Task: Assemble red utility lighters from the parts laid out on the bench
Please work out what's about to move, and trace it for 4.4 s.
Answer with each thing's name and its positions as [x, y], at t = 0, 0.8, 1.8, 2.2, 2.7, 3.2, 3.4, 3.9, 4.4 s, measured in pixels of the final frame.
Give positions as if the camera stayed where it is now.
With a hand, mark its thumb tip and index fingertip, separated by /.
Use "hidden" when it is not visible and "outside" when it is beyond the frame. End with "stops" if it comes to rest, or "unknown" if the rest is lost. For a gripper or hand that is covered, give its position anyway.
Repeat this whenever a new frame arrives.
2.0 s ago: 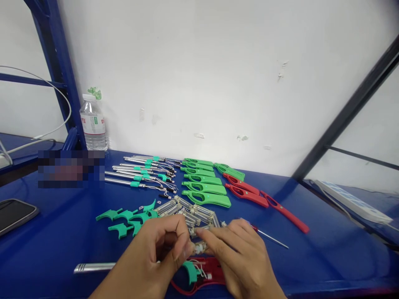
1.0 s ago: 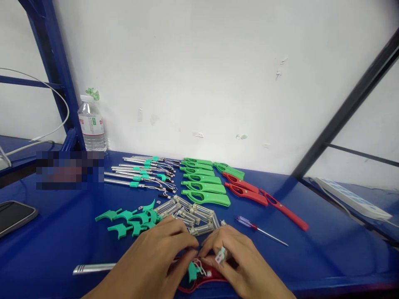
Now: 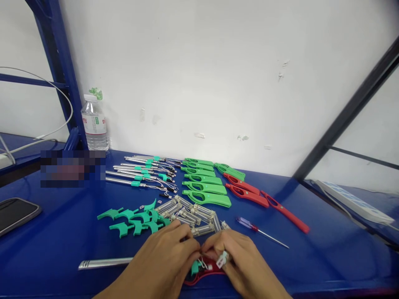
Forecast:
clear plastic gas tank: [223, 259] [220, 252] [218, 245] [216, 246] [215, 247] [214, 248] [215, 248] [215, 249] [213, 247]
left hand: [191, 248]/[197, 264] [192, 239]/[203, 248] [192, 244]/[201, 255] [193, 242]/[203, 255] [193, 242]/[202, 256] [195, 246]/[201, 262] [196, 246]/[202, 262] [198, 244]/[205, 261] [195, 241]/[203, 256]
right hand: [224, 255]/[212, 261] [223, 231]/[225, 252] [222, 229]/[219, 249] [220, 231]/[216, 250] [217, 234]/[212, 247] [218, 236]/[210, 247] [219, 239]/[210, 247] [220, 241]/[209, 249] [217, 236]/[208, 248]

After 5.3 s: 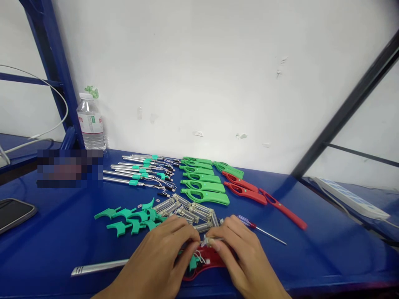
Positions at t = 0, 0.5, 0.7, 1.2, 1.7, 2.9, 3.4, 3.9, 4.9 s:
red lighter body with green trigger and metal nozzle: [196, 262] [197, 261] [197, 261] [198, 261] [199, 262] [196, 261] [196, 262] [197, 262] [189, 259]
clear plastic gas tank: [213, 241] [215, 241] [216, 241] [216, 242] [218, 243] [222, 238] [223, 241] [220, 243] [215, 252]
left hand: [190, 236]/[200, 250] [191, 237]/[198, 252] [192, 238]/[199, 253] [193, 237]/[199, 254] [197, 238]/[200, 258] [170, 239]/[178, 251] [167, 252]/[167, 265] [173, 257]/[173, 268] [170, 249]/[183, 255]
right hand: [214, 238]/[207, 245] [214, 240]/[206, 244] [215, 241]/[206, 244] [219, 245]/[208, 245] [217, 244]/[208, 243] [211, 246]/[211, 233] [217, 242]/[212, 241] [219, 237]/[213, 241] [208, 255]/[205, 254]

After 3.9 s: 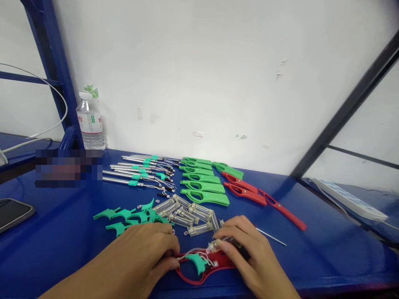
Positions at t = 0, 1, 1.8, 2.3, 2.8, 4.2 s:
red lighter body with green trigger and metal nozzle: [197, 263] [188, 260] [190, 260] [189, 260] [189, 261] [191, 265]
clear plastic gas tank: [220, 244] [215, 254] [215, 253] [215, 255] [208, 252] [209, 254]
left hand: [172, 258]/[173, 270] [170, 250]/[182, 256] [167, 249]/[175, 266] [164, 248]/[176, 262] [171, 252]/[185, 255] [158, 260]/[197, 257]
right hand: [219, 238]/[213, 243] [208, 257]/[204, 256] [210, 253]/[202, 254] [209, 256]/[206, 256] [212, 252]/[207, 254] [213, 257]/[210, 267]

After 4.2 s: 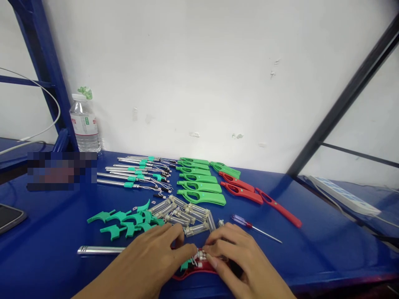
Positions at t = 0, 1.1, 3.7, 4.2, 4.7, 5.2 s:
red lighter body with green trigger and metal nozzle: [187, 265] [187, 263] [180, 264] [179, 263] [183, 261] [197, 250]
clear plastic gas tank: [205, 254] [213, 256] hidden hidden hidden hidden
red lighter casing half: [278, 208] [279, 209] [194, 262] [195, 261] [200, 260] [215, 256]
right hand: [209, 257]/[206, 267] [284, 211]/[282, 204] [208, 272]/[200, 252] [209, 271]/[199, 256] [208, 269]/[199, 251] [213, 269]/[210, 238]

